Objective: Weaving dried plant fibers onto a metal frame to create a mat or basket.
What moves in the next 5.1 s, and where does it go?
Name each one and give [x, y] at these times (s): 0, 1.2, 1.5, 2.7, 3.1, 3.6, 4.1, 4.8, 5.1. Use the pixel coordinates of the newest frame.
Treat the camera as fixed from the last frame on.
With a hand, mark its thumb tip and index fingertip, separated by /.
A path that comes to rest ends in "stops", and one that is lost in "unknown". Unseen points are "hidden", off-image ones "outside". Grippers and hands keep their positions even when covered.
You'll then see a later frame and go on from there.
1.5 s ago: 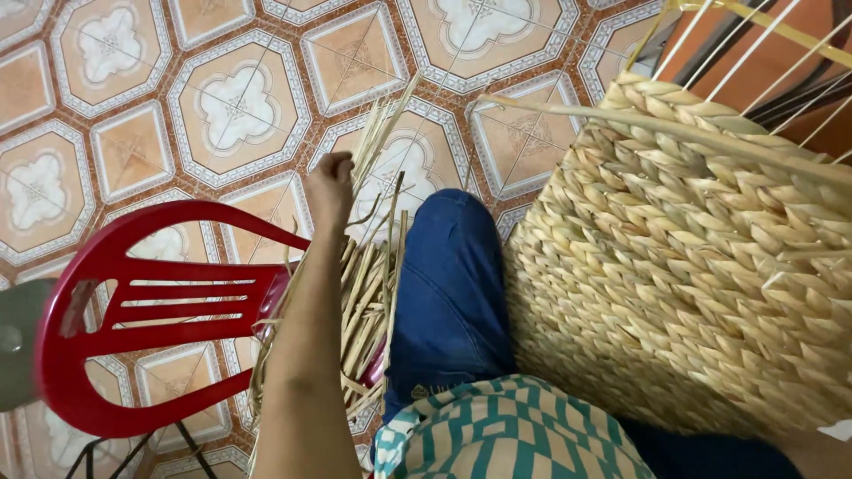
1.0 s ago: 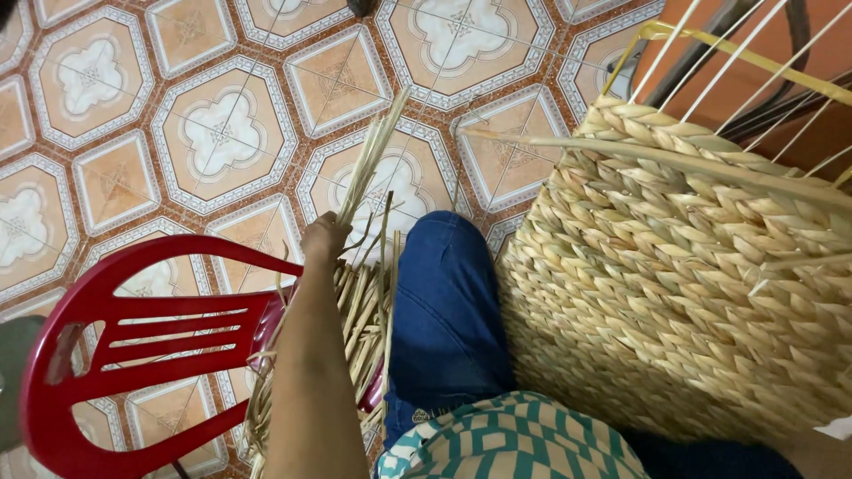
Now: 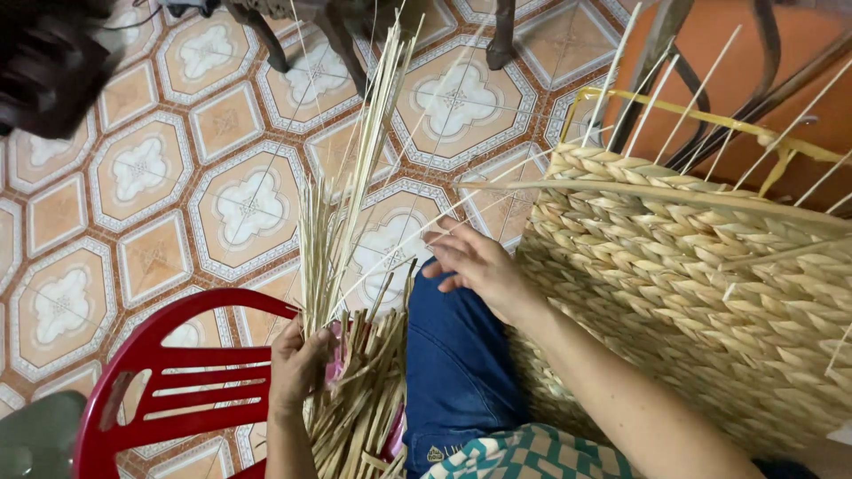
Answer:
bundle of thin pale sticks: [328, 259] [314, 242] [312, 257] [377, 294] stops
long thin pale stick: [410, 239] [513, 333] [624, 346] [539, 309] [539, 304] [553, 300] [559, 302] [558, 301] [571, 300]
left hand: [326, 330]/[327, 322] [315, 289]/[316, 294] [312, 296]/[300, 305] [574, 327]/[582, 320] [572, 314]/[577, 298] [581, 310]/[579, 300] [587, 312]/[584, 308] [587, 313]/[585, 310] [596, 312]/[593, 309]
right hand: [441, 247]/[444, 220] [625, 343]/[607, 341] outside outside [829, 281]/[804, 272] [789, 281]/[777, 276] [776, 343]/[780, 339] [829, 345]/outside outside

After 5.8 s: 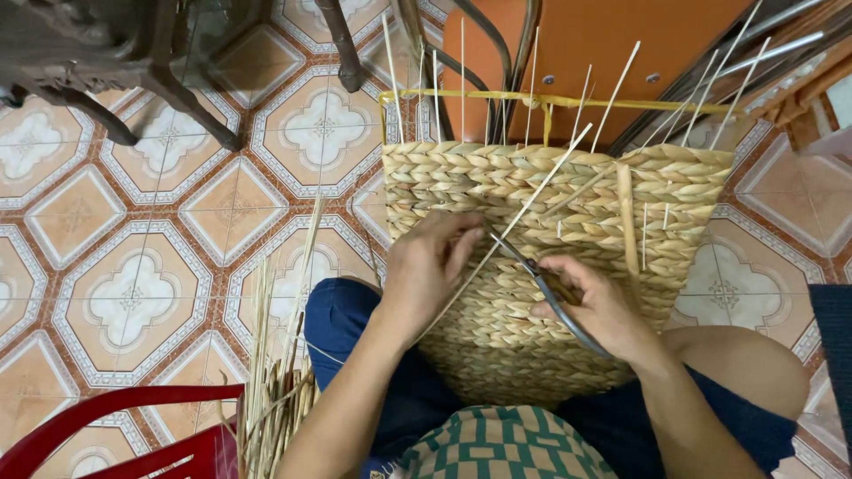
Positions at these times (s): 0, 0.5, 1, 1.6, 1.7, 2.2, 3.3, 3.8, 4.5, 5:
long thin pale stick: [466, 283] [465, 293] [351, 360] [351, 360] [351, 360] [412, 369] [468, 244] [450, 244] hidden hidden
metal scissors: [539, 277] [557, 283] [567, 282] [510, 407] [495, 407] [490, 374] [639, 255] [503, 284] [825, 225] hidden
short cut pale stick: hidden hidden [524, 179] [456, 182] [453, 180] [448, 165] [498, 151] [517, 158] [371, 168] [431, 234]
short cut pale stick: hidden hidden hidden hidden hidden hidden hidden hidden [436, 162] [494, 203]
left hand: [479, 236]/[478, 221] [543, 220]/[537, 217] [525, 217]/[528, 207] [475, 217]/[478, 215] [475, 215]/[477, 214] [466, 205]/[476, 202] [509, 226]/[501, 232] [492, 230]/[486, 217] [434, 199]/[431, 217] [495, 249]/[503, 252]
right hand: [534, 311]/[537, 273] [546, 314]/[550, 275] [554, 312]/[557, 277] [503, 420]/[497, 382] [497, 419]/[490, 382] [496, 383]/[489, 357] [589, 270]/[624, 237] [493, 324]/[506, 283] [762, 230]/[782, 214] [654, 255]/[645, 250]

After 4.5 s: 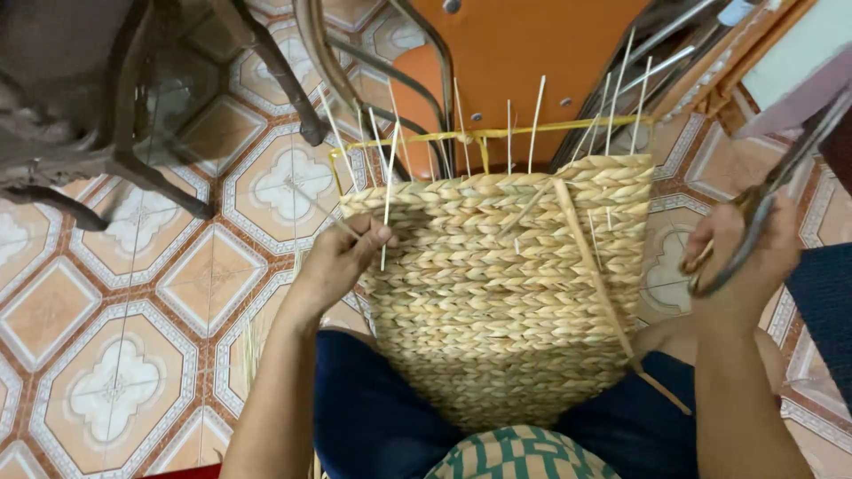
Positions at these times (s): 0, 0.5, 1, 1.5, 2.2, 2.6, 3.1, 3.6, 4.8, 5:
short cut pale stick: [326, 213] [393, 267] hidden hidden hidden [486, 166] [501, 241] [533, 196] [508, 187] [526, 204]
short cut pale stick: [389, 197] [455, 227] [479, 217] [531, 196] [452, 140] [497, 172] [524, 170] [586, 173] [538, 159] [534, 157]
long tan dried fiber strand: [603, 295] [603, 295] [603, 295] [603, 295] [603, 295] [506, 192] [407, 274] [389, 224] [390, 241] [393, 242]
left hand: [392, 233]/[394, 250] [458, 272]/[467, 273] [467, 268]/[476, 280] [516, 236]/[516, 253] [443, 188]/[452, 195] [477, 208]/[465, 194] [493, 211]/[505, 219] [502, 226]/[494, 214] [510, 209]/[504, 200] [523, 219]/[521, 205]
right hand: [703, 215]/[717, 197] [625, 247]/[616, 243] [625, 233]/[620, 225] [636, 213]/[637, 204] [585, 171]/[578, 148] [574, 172]/[572, 152] [563, 179]/[558, 160] [618, 149]/[611, 140] [539, 178]/[534, 154] [527, 174]/[530, 168]

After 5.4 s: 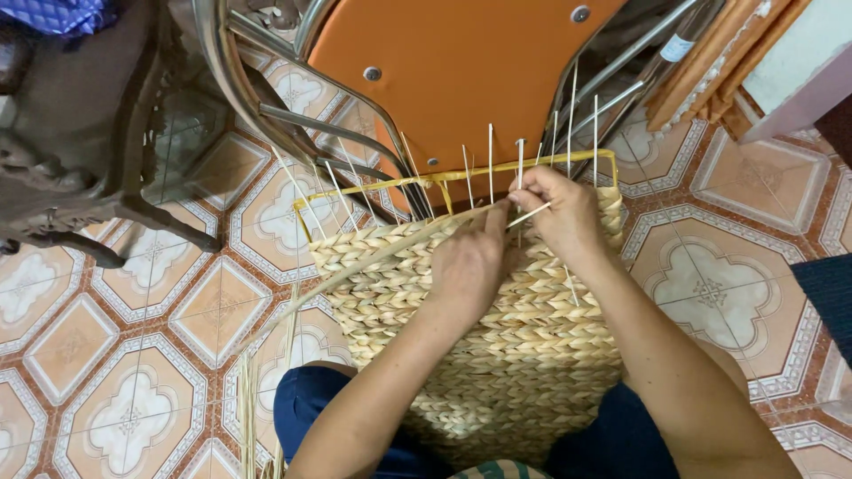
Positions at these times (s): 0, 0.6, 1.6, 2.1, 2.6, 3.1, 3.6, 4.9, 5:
short cut pale stick: [527, 217] [482, 192] [472, 198] hidden hidden hidden hidden [478, 193] [477, 183]
short cut pale stick: [520, 186] [510, 167] stops
long tan dried fiber strand: [366, 263] [348, 250] [345, 279] [390, 275] [380, 285] [375, 286] [377, 278] [348, 293] [351, 290]
left hand: [517, 241]/[500, 208] [474, 215]/[469, 206] [467, 215]/[453, 205] [270, 291]/[286, 278] [265, 472]/[255, 476] outside outside [482, 208]/[481, 200] [486, 204]/[482, 196]
right hand: [514, 193]/[516, 188] [491, 221]/[493, 207] [500, 207]/[492, 199] [505, 202]/[507, 197] [503, 204]/[505, 201] [505, 203]/[508, 199] [505, 197]/[508, 194] [515, 205]/[515, 197] [517, 208]/[515, 200]

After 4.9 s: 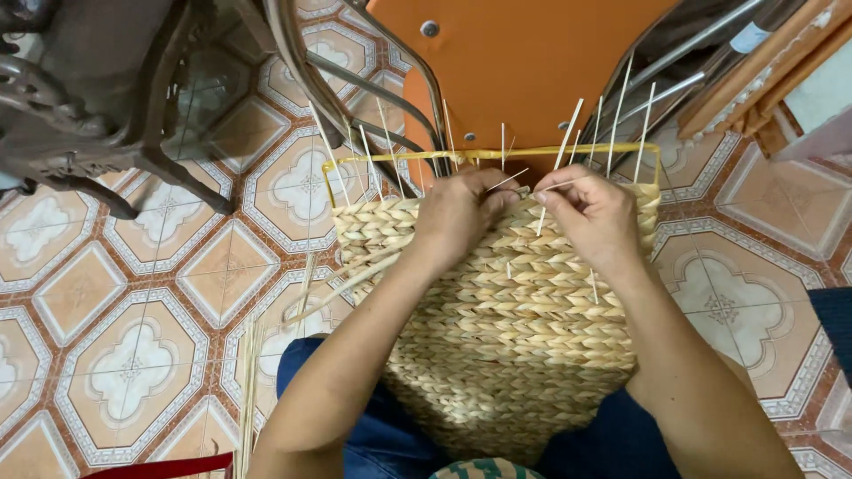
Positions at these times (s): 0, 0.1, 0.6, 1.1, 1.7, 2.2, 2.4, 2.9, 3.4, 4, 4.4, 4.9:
short cut pale stick: [506, 180] [506, 170] [527, 176] [497, 196] [488, 180] [516, 194] [510, 193] [464, 194] [467, 194] [470, 195] [472, 195] [479, 178]
long tan dried fiber strand: [366, 270] [368, 268] [352, 238] [314, 346] [321, 210] [346, 307] [331, 325] [347, 213] [336, 217] [310, 165] [256, 139] [664, 183]
long tan dried fiber strand: [375, 253] [384, 242] [357, 268] hidden hidden [424, 51] [407, 72] [459, 230] [303, 219] [321, 253] [279, 320] [444, 220]
left hand: [509, 196]/[508, 187] [513, 192]/[509, 184] [519, 199]/[514, 185] [515, 214]/[510, 190] [478, 196]/[468, 181] [497, 186]/[499, 162] [499, 189]/[497, 176] [467, 196]/[462, 189] [479, 200]/[470, 189] [454, 228]/[450, 215] [473, 197]/[464, 179] [478, 182]/[474, 176]
right hand: [542, 196]/[543, 188] [544, 199]/[543, 191] [543, 215]/[547, 215] [528, 177]/[532, 175] [506, 202]/[505, 192] [525, 181]/[525, 174] [530, 182]/[527, 173] [511, 194]/[505, 187] [515, 186]/[509, 176] [492, 185]/[499, 175] [504, 202]/[494, 175] [513, 182]/[511, 169]

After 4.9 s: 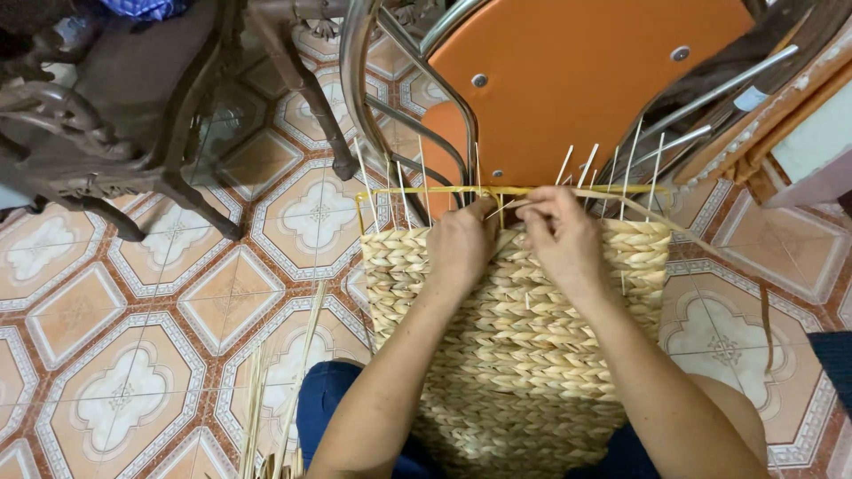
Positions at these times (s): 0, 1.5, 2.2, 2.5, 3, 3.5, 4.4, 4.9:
short cut pale stick: [499, 210] hidden [422, 241] [384, 232] [417, 287] [389, 306] [493, 268] [496, 249]
long tan dried fiber strand: [672, 226] [572, 205] [580, 201] [540, 207] [459, 218] [421, 250] [395, 279] [374, 273]
long tan dried fiber strand: [503, 242] [463, 281] [463, 281] [463, 281] [463, 281] [463, 281] [438, 255] [414, 218]
left hand: [499, 214]/[494, 208] [462, 216]/[459, 220] [450, 229]/[460, 230] [426, 225]/[436, 231] [385, 233]/[407, 243] [338, 266]/[358, 270] [485, 283]/[466, 239] [480, 231]/[464, 221]
right hand: [532, 216]/[531, 204] [659, 213]/[661, 202] [658, 224]/[654, 215] [651, 224]/[647, 216] [650, 224]/[645, 216] [644, 227]/[638, 219] [568, 219]/[560, 206] [497, 216]/[497, 207]

